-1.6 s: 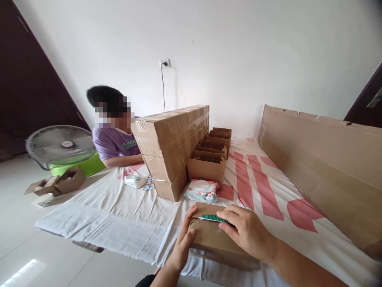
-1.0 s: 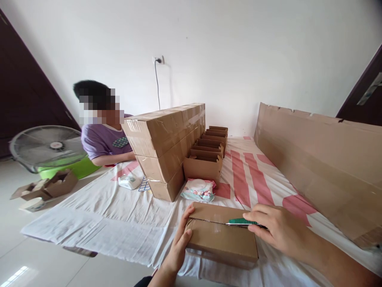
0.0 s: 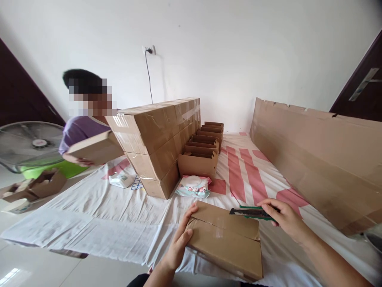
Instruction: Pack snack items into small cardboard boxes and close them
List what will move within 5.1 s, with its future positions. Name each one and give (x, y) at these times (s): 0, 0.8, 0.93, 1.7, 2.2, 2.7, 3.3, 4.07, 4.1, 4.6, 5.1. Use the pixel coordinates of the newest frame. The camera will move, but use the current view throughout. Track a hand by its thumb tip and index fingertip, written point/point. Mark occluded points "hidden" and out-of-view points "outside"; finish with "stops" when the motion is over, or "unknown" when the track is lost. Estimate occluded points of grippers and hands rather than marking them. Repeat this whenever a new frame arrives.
green utility knife: (253, 213) (243, 210) (243, 211) (243, 212) (240, 208) (241, 210) (240, 247) (239, 248) (239, 247) (234, 242) (241, 231)
right hand: (262, 203)/(259, 208) (248, 200)/(249, 206) (248, 202)/(249, 207) (246, 203)/(247, 207) (242, 197)/(243, 201) (246, 200)/(246, 204) (273, 258)/(251, 254) (261, 261)/(241, 255) (260, 261)/(240, 254) (252, 260)/(235, 249) (260, 249)/(248, 229)

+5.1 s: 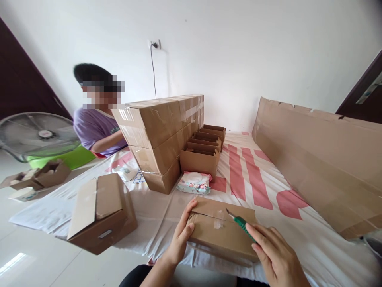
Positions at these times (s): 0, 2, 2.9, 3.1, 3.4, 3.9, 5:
green utility knife: (244, 226) (280, 248) stops
small taped cardboard box: (221, 231) (222, 242) (223, 252) (221, 252) (224, 251) (226, 231) (230, 234)
left hand: (191, 221)/(196, 203) (206, 284)/(212, 284) (209, 263)/(220, 269) (210, 264)/(220, 270) (207, 249)/(216, 253) (218, 248)/(227, 252) (210, 254)/(217, 250)
right hand: (258, 246)/(247, 226) (226, 225)/(218, 222) (232, 235)/(221, 233) (228, 234)/(225, 239) (232, 237)/(239, 244) (231, 248)/(230, 250) (297, 258)/(291, 262)

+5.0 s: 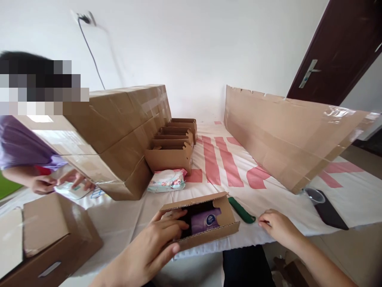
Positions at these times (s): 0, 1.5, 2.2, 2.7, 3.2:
small taped cardboard box: (200, 221) (208, 232) (176, 209) (163, 204) (163, 204)
purple soft packet: (205, 221) (213, 229) (182, 186) (175, 163) (162, 144)
left hand: (179, 246)/(186, 241) (186, 276)/(174, 282) (145, 221)/(138, 230) (169, 172)/(163, 136) (156, 141)/(152, 138)
right hand: (262, 220)/(258, 224) (223, 230)/(214, 222) (194, 187)/(191, 174) (181, 160)/(182, 151) (180, 142)/(181, 148)

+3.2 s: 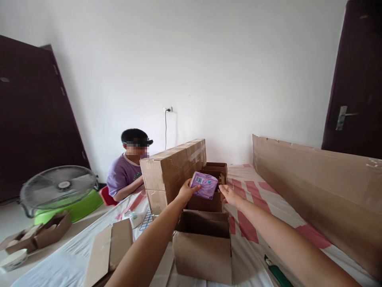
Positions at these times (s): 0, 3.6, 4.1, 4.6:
small taped cardboard box: (203, 246) (207, 208) (209, 201) (209, 201)
purple soft packet: (204, 185) hidden (211, 282) (210, 272)
left hand: (200, 182)/(197, 180) (203, 215)/(203, 224) (208, 219)/(212, 225) (202, 281)/(214, 247)

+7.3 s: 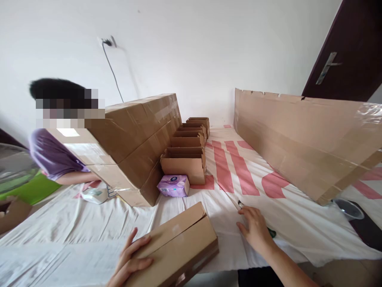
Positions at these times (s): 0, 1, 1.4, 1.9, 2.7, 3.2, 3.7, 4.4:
green utility knife: (258, 221) (185, 236) (210, 222) (205, 226) (214, 219) (254, 204) (256, 215) hidden
small cardboard box with white label: (174, 251) (195, 244) (202, 242) stops
left hand: (140, 261)/(146, 244) (174, 263)/(172, 219) (175, 263)/(176, 220) (174, 263)/(172, 219) (173, 264)/(173, 219) (174, 264)/(175, 222) (174, 265)/(180, 233) (176, 265)/(183, 235)
right hand: (241, 223)/(238, 215) (197, 236)/(186, 233) (219, 221)/(206, 221) (213, 227)/(200, 224) (221, 217)/(216, 221) (259, 207)/(249, 206) (259, 219)/(254, 212) (210, 224)/(205, 216)

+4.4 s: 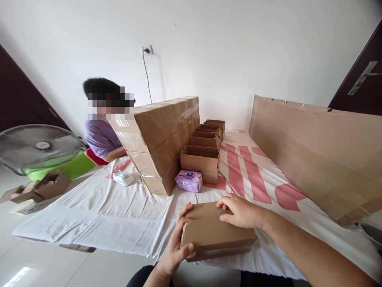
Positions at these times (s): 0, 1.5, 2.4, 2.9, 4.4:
green utility knife: hidden hidden hidden (288, 230) (267, 224)
right hand: (222, 218)/(218, 211) (228, 203)/(224, 206) (225, 215)/(223, 223) (225, 218)/(223, 228) (274, 234)/(268, 231)

